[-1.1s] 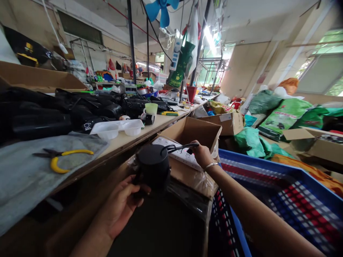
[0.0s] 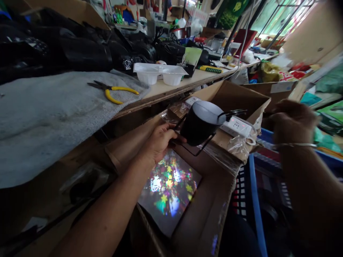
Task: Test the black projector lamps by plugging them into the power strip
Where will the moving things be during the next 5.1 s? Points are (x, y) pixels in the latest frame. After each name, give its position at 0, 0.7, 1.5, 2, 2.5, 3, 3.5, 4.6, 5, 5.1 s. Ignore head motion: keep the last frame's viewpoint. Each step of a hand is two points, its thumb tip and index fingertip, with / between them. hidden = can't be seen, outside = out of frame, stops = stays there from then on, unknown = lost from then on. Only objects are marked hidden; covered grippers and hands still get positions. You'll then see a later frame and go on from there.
black projector lamp: (202, 124) (206, 132) (201, 130) (201, 127) (204, 131) (207, 129) (207, 129) (207, 128) (200, 136) (206, 139)
left hand: (179, 136)/(181, 128) (187, 147)/(185, 135) (190, 143)/(189, 136) (182, 141)/(184, 130) (181, 143)/(185, 135) (183, 143)/(186, 136) (183, 143)/(186, 136) (184, 143)/(185, 132) (189, 142)/(188, 132) (193, 148)/(192, 133)
right hand: (266, 105)/(269, 100) (202, 145)/(203, 109) (229, 119)/(233, 112) (227, 114)/(229, 112) (227, 114)/(228, 112) (227, 115)/(228, 112) (227, 116)/(228, 111) (227, 115)/(228, 114) (263, 106)/(257, 109) (268, 131)/(266, 125)

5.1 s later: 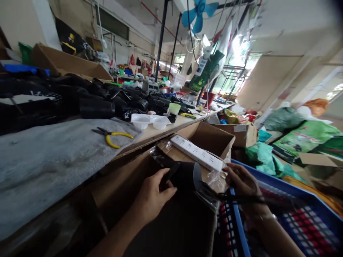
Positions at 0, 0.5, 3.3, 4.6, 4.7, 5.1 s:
black projector lamp: (186, 177) outside hidden hidden hidden hidden
left hand: (176, 187)/(175, 172) outside outside outside outside outside
right hand: (227, 169)/(226, 164) outside/(252, 247) unknown

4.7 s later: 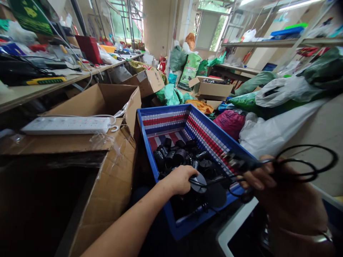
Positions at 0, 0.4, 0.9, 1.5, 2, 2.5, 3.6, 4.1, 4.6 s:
black projector lamp: (214, 194) (200, 180) (215, 186) outside outside outside (31, 179) outside (27, 165)
left hand: (186, 183)/(200, 177) (185, 173)/(191, 172) (195, 198)/(197, 181) (48, 219)/(50, 162) outside outside outside outside outside
right hand: (275, 163)/(269, 174) (243, 153)/(241, 166) (303, 127)/(288, 141) unknown

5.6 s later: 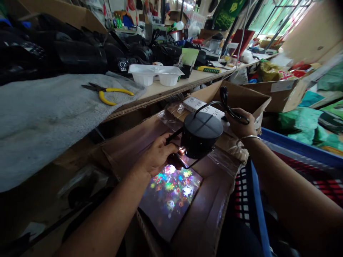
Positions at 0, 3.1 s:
black projector lamp: (201, 135) (196, 147)
left hand: (182, 150)/(181, 141) (175, 155)/(177, 143)
right hand: (226, 115)/(227, 112) (249, 90)/(242, 96)

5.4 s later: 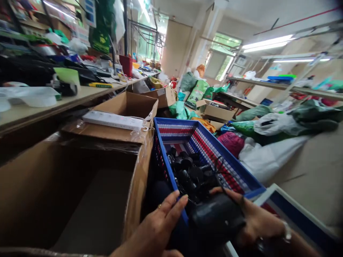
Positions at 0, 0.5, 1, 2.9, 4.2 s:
black projector lamp: (216, 218) (267, 230) hidden hidden hidden
black projector lamp: hidden (202, 172) (200, 170) (167, 168) (42, 149)
left hand: outside/(182, 200) (157, 198)/(158, 178) (154, 198)/(154, 183) unknown
right hand: (243, 240)/(217, 191) (267, 224)/(262, 215) (186, 181)/(189, 181) (214, 155)/(202, 131) (146, 136)/(150, 139)

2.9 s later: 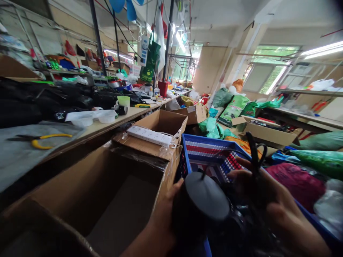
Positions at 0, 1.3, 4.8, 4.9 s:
black projector lamp: (198, 211) (104, 158) (115, 155) (115, 155)
right hand: (262, 203)/(241, 163) (174, 154)/(177, 158) unknown

